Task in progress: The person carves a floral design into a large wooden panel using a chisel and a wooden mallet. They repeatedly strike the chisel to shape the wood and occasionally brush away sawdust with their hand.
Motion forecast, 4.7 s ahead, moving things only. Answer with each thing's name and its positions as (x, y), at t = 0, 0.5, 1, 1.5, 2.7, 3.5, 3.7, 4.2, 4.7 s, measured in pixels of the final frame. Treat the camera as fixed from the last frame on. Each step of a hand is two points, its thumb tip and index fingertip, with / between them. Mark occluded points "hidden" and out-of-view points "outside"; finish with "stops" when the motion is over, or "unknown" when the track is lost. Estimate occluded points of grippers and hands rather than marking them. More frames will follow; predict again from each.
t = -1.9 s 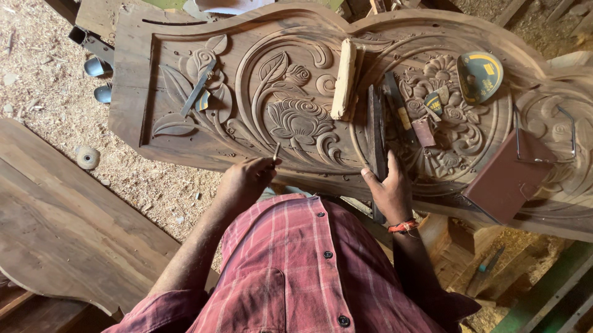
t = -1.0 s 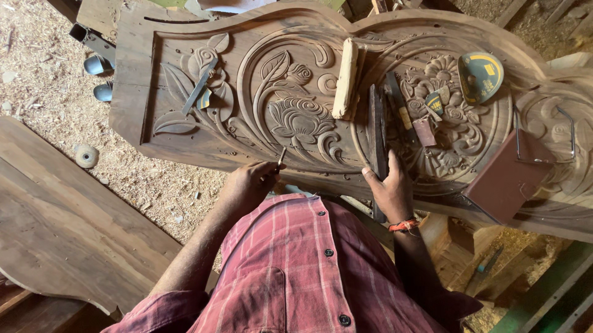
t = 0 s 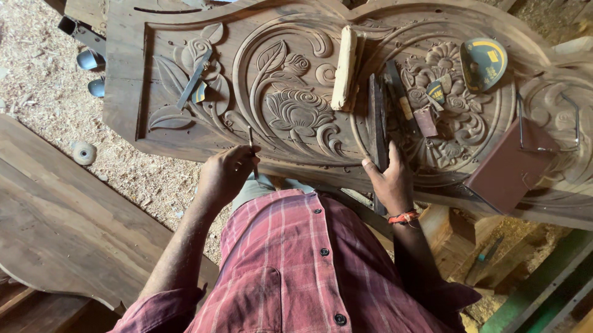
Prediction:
thin metal chisel: (253, 153) (285, 137) (304, 138) (318, 126) (325, 132) (322, 135) (326, 135) (327, 156) (308, 127)
long dark wooden mallet: (378, 141) (378, 139) (383, 134) (389, 177) (362, 191) (357, 189) (355, 192) (377, 185) (366, 157)
left hand: (255, 162)/(255, 150) (284, 143)/(287, 138) (313, 131)/(319, 126) (316, 126)/(325, 124) (314, 136)/(333, 129) (316, 134)/(333, 134) (315, 141)/(323, 142) (339, 169)/(343, 165) (327, 127)/(323, 130)
right hand: (365, 162)/(392, 141) (363, 162)/(391, 140) (372, 158)/(399, 137) (357, 189)/(370, 186) (324, 207)/(345, 199) (319, 204)/(338, 199) (317, 203)/(337, 199) (347, 202)/(360, 193) (335, 183)/(349, 172)

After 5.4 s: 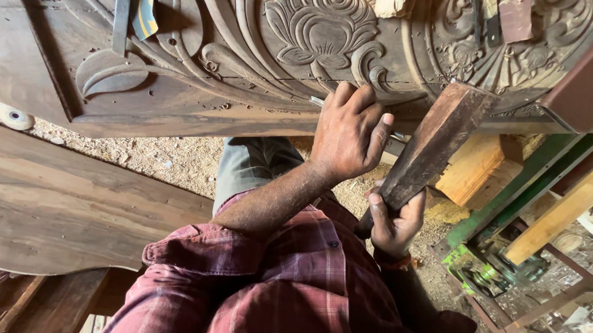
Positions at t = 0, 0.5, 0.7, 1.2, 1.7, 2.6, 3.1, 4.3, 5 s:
thin metal chisel: (358, 118) (357, 116) (357, 116) (359, 117) (362, 118) (361, 116) (363, 117) (368, 135) (367, 132)
long dark wooden mallet: (426, 155) (454, 163) (454, 162) (462, 164) (424, 146) (436, 155) (454, 174) (432, 187) (440, 202)
left hand: (390, 120)/(378, 122) (390, 120)/(378, 122) (391, 119)/(379, 121) (391, 118)/(381, 119) (396, 121)/(385, 121) (394, 117)/(381, 121) (397, 119)/(383, 124) (402, 136)/(389, 136) (401, 133)/(386, 136)
right hand: (376, 196)/(400, 175) (388, 193)/(423, 175) (387, 193)/(416, 179) (386, 190)/(428, 169) (382, 187)/(420, 169) (377, 185)/(429, 171) (384, 189)/(439, 187) (367, 197)/(391, 198) (376, 205)/(418, 205)

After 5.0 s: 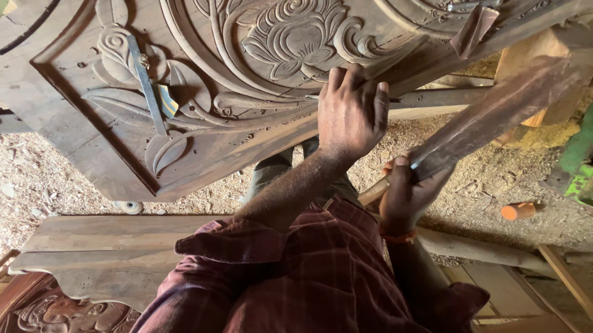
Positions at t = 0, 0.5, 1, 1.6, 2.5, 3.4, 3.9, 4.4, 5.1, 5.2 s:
thin metal chisel: (353, 98) (349, 99) (351, 99) (349, 99) (342, 101) (386, 128) (400, 164) (381, 136) (255, 80) (258, 72)
long dark wooden mallet: (466, 131) (404, 126) (431, 127) (405, 122) (399, 124) (481, 175) (500, 174) (487, 145) (380, 97) (372, 101)
left hand: (382, 85)/(375, 93) (379, 85)/(372, 95) (379, 85)/(371, 93) (380, 86)/(373, 95) (374, 85)/(368, 89) (423, 135)/(406, 120) (428, 175)/(408, 167) (402, 148)/(413, 134) (269, 76)/(269, 48) (269, 74)/(274, 47)
right hand: (401, 160)/(445, 143) (375, 166)/(415, 136) (385, 163)/(425, 137) (374, 167)/(416, 136) (367, 164)/(410, 131) (437, 194)/(455, 183) (458, 190)/(472, 178) (447, 169)/(461, 155) (352, 136)/(366, 114) (347, 137)/(364, 111)

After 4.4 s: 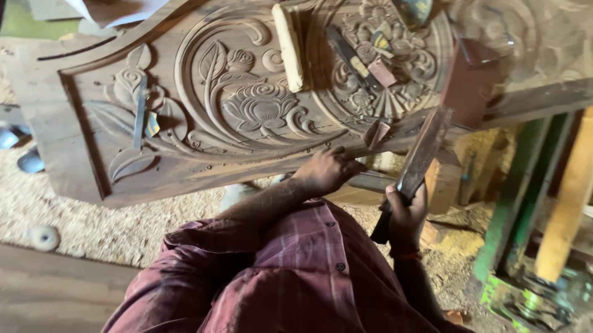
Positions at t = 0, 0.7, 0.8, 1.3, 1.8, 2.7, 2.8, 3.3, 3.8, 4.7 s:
thin metal chisel: (341, 166) (254, 101) (256, 97) (270, 84) (263, 89) (275, 93) (275, 91) (277, 93) (278, 96) (275, 97)
long dark wooden mallet: (414, 169) (343, 126) (337, 131) (329, 150) (321, 159) (313, 147) (314, 142) (338, 119) (329, 112) (322, 117)
left hand: (357, 175)/(365, 166) (265, 99)/(269, 81) (265, 100)/(272, 83) (264, 85)/(278, 79) (261, 95)/(279, 83) (259, 85)/(287, 83) (260, 83)/(286, 82) (257, 83)/(285, 85) (261, 90)/(276, 89) (264, 98)/(276, 91)
right hand: (389, 187)/(398, 178) (321, 153)/(332, 139) (317, 156)/(330, 139) (300, 167)/(321, 156) (293, 172)/(311, 165) (278, 169)/(297, 158) (280, 167)/(298, 156) (302, 139)/(322, 133) (302, 125)/(317, 118) (297, 143)/(318, 128)

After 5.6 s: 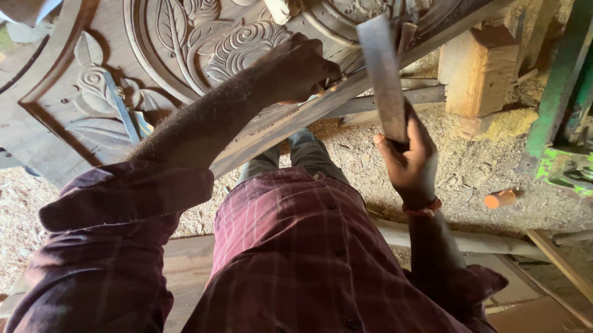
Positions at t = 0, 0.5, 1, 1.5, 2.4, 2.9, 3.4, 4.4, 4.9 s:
thin metal chisel: (331, 85) (328, 89) (329, 91) (328, 93) (324, 96) (323, 95) (323, 96) (321, 100) (317, 101)
long dark wooden mallet: (389, 97) (408, 89) (433, 88) (409, 92) (380, 103) (402, 95) (435, 85) (373, 104) (401, 98)
left hand: (322, 86)/(339, 75) (319, 84)/(337, 78) (320, 93)/(337, 80) (321, 94)/(334, 85) (316, 95)/(334, 86) (314, 98)/(328, 88) (315, 100)/(329, 90) (311, 104)/(327, 94) (310, 104)/(322, 93)
right hand: (382, 133)/(404, 106) (385, 131)/(403, 112) (391, 132)/(417, 113) (378, 135)/(399, 114) (374, 141)/(394, 108) (380, 136)/(401, 110) (388, 135)/(427, 106) (370, 146)/(397, 113) (377, 142)/(408, 111)

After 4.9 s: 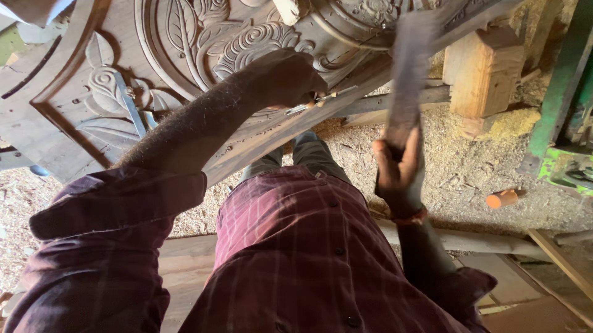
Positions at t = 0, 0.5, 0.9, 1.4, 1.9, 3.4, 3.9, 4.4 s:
long dark wooden mallet: (406, 97) (436, 93) (431, 92) (365, 111) (374, 107) (360, 112) (380, 107) (417, 101)
right hand: (381, 142)/(414, 110) (391, 140)/(435, 113) (385, 139)/(429, 113) (369, 148)/(406, 114) (373, 148)/(398, 115) (363, 148)/(386, 115) (371, 148)/(387, 121) (380, 145)/(412, 117)

